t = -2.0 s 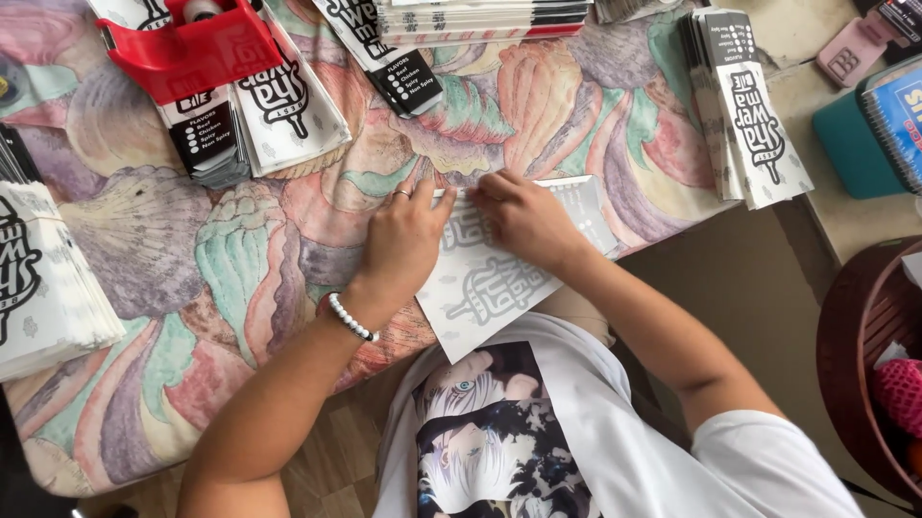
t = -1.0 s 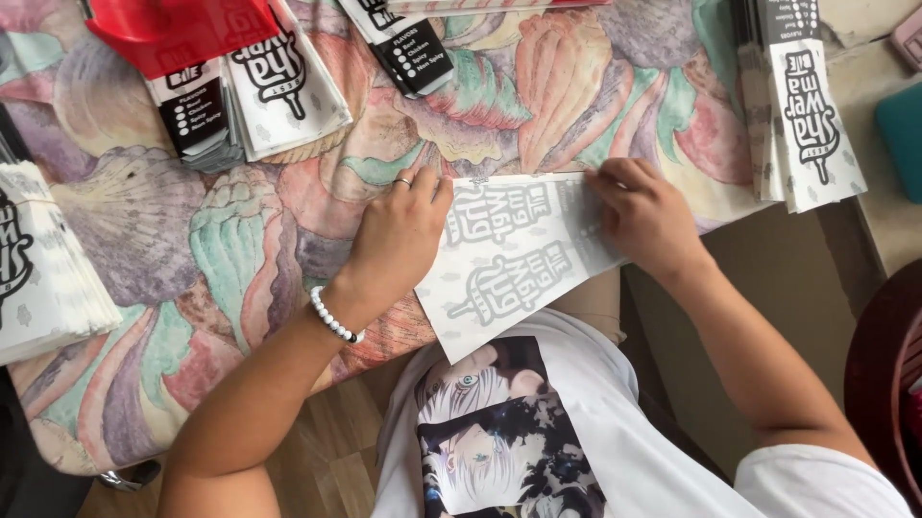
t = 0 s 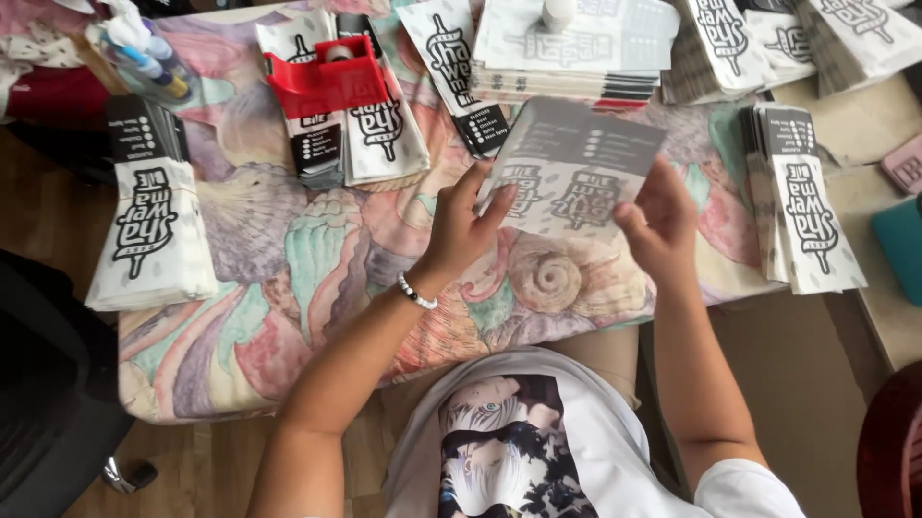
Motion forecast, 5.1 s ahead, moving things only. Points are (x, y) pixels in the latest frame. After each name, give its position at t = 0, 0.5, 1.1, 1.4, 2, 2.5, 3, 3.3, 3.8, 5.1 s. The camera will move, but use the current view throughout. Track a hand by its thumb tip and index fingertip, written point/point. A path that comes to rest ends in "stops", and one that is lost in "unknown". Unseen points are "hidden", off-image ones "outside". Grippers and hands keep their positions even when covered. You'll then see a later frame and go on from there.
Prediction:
printed shawarma paper wrapper: (573, 173) (595, 183) (561, 233) (564, 222) (576, 233) (563, 234) (562, 236) (562, 236) (569, 237) (574, 236)
left hand: (513, 192)/(508, 182) (487, 237)/(520, 194) (477, 213)/(484, 208) (476, 211)/(485, 210) (484, 267)/(490, 265) (483, 263)/(487, 265) (482, 265)/(484, 268) (481, 262)/(485, 266) (476, 263)/(480, 270) (483, 265)/(486, 263)
right hand: (620, 205)/(641, 142) (656, 174)/(664, 172) (574, 185)/(574, 174) (534, 279)/(528, 280) (530, 284)/(524, 277) (530, 266)/(528, 266) (556, 271)/(552, 269) (579, 272)/(573, 268) (600, 271)/(597, 268) (577, 251)/(569, 244)

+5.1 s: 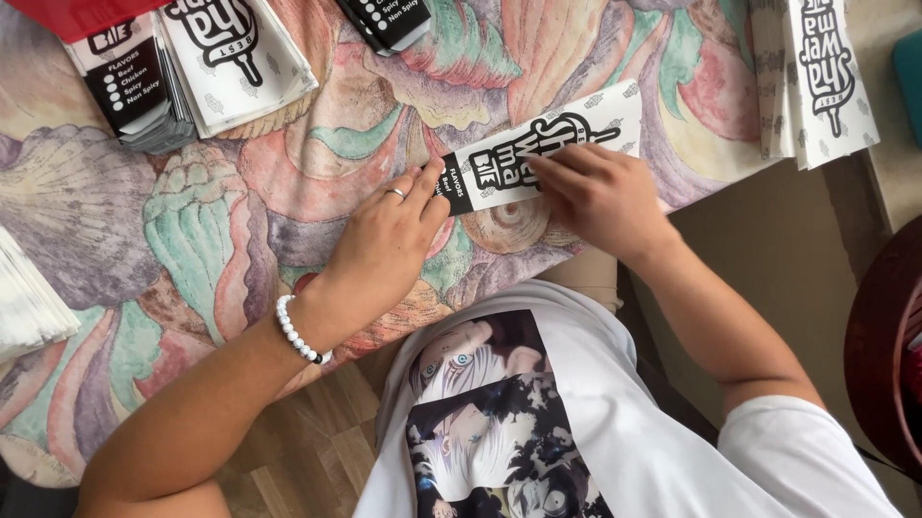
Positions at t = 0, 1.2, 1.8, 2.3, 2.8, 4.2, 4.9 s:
printed shawarma paper wrapper: (536, 155) (513, 155) (518, 156) (519, 155) (526, 155) (525, 162) (530, 163)
left hand: (425, 216)/(430, 212) (438, 231)/(486, 197) (435, 219)/(459, 208) (427, 215)/(458, 205) (438, 217)/(460, 216) (427, 191)/(424, 166) (449, 191)/(431, 181)
right hand: (542, 174)/(531, 166) (535, 189)/(525, 165) (626, 180)/(607, 175) (628, 177)/(611, 176) (464, 182)/(444, 162) (609, 198)/(589, 190) (599, 200)/(592, 195)

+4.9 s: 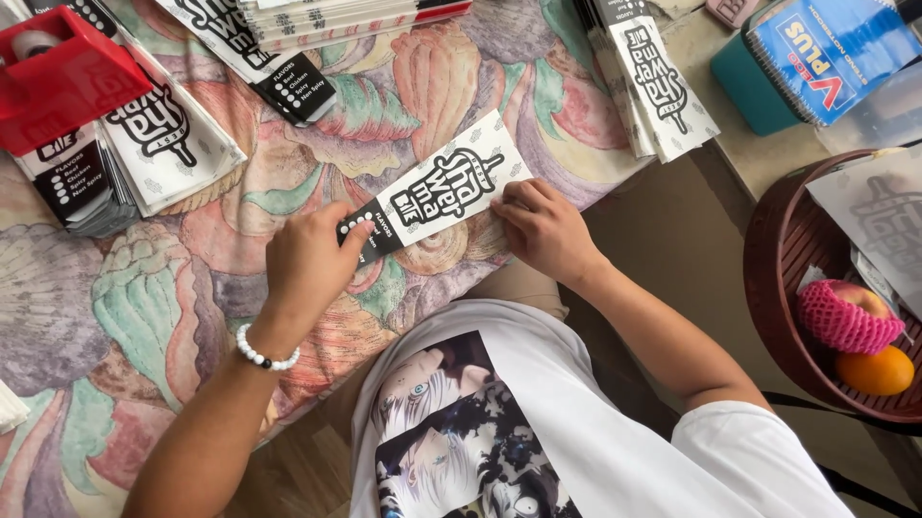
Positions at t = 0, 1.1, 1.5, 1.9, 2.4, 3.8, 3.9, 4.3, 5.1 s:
printed shawarma paper wrapper: (432, 194) (482, 207) (471, 163) (668, 34) (654, 62) stops
left hand: (374, 230)/(358, 225) (419, 174)/(415, 184) (424, 112)/(418, 121) outside outside outside outside outside outside
right hand: (502, 217)/(495, 213) (510, 163)/(522, 157) (538, 160)/(536, 139) (702, 32)/(696, 53) outside outside outside outside outside

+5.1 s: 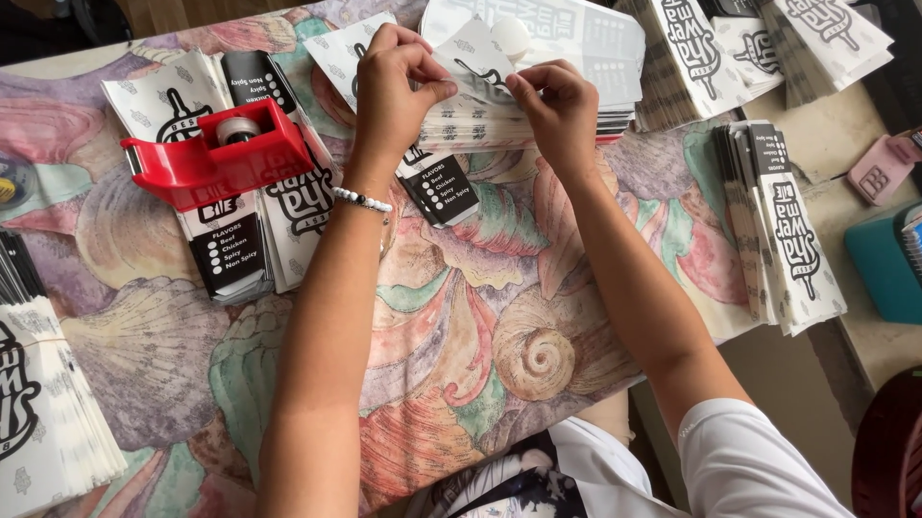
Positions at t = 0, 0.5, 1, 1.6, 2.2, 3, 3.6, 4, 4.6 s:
printed shawarma paper wrapper: (533, 46) (533, 45) (523, 47) outside (570, 140) (566, 323) (523, 308) stops
small white round bottle: (509, 37) (509, 37) (507, 41) (500, 83) (515, 43) stops
left hand: (456, 84)/(442, 75) (441, 74)/(429, 52) (449, 84)/(440, 74) outside (443, 189)/(439, 186) (441, 372)/(385, 322) (453, 334)/(458, 310) stops
right hand: (506, 81)/(511, 84) (495, 98)/(500, 90) (510, 50)/(521, 26) (490, 103)/(508, 89) (686, 119)/(631, 120) (655, 290)/(669, 276) (606, 295)/(626, 264) (593, 298)/(616, 262) (592, 290)/(610, 268)

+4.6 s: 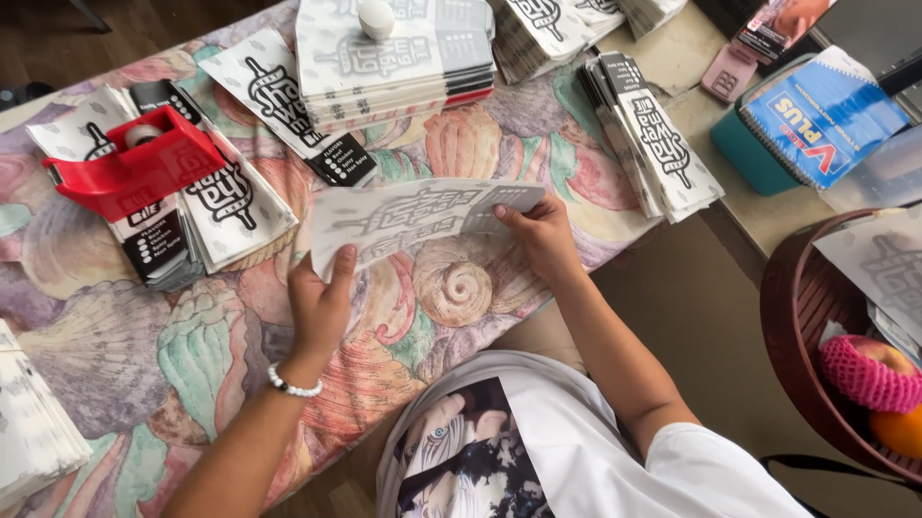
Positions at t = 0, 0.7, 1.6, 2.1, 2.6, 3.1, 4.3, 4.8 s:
printed shawarma paper wrapper: (418, 220) (420, 210) (395, 213) (460, 266) (441, 297) (449, 298) stops
left hand: (351, 242)/(357, 238) (360, 245)/(364, 237) (356, 240)/(365, 239) (248, 234)/(330, 234) (362, 254)/(362, 252) (366, 262)/(368, 258) (367, 264)/(372, 271) (368, 266)/(369, 268)
right hand: (489, 208)/(500, 186) (501, 201)/(516, 149) (434, 166)/(437, 161) (448, 197)/(446, 198) (416, 236)/(419, 234) (425, 237)/(425, 235) (439, 243)/(418, 248) (435, 245)/(404, 253)

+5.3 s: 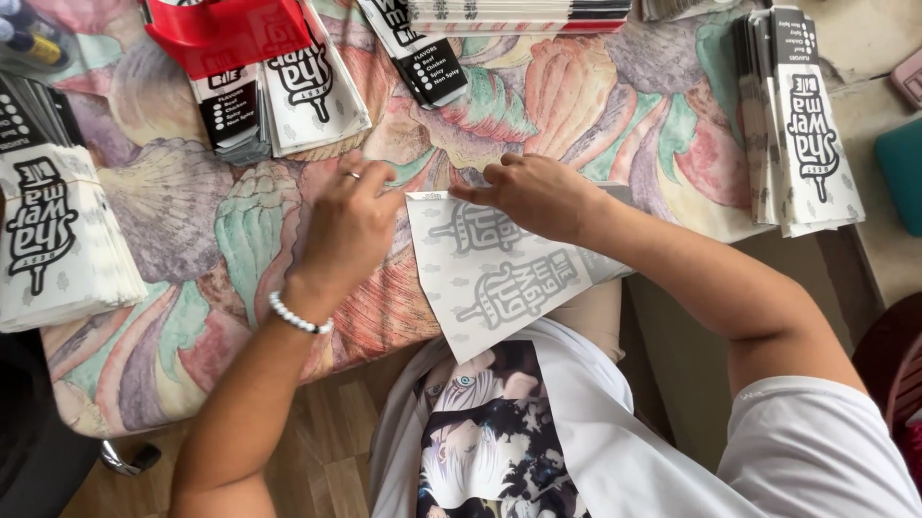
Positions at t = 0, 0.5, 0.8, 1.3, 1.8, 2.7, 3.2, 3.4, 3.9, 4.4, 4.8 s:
left hand: (402, 203)/(406, 200) (446, 228)/(461, 192) (452, 226)/(462, 192) (449, 226)/(462, 191) (465, 227)/(469, 190) (466, 217)/(496, 190) (468, 218)/(503, 189) (470, 216)/(504, 189) (475, 215)/(504, 188) (458, 214)/(478, 193) (467, 215)/(490, 193)
right hand: (507, 195)/(460, 193) (568, 180)/(539, 189) (604, 171)/(585, 183) (594, 172)/(587, 182) (588, 184)/(570, 183) (587, 189)/(553, 184) (585, 189)/(561, 183) (582, 190)/(568, 186) (648, 192)/(646, 188) (581, 196)/(579, 197) (527, 208)/(522, 207)

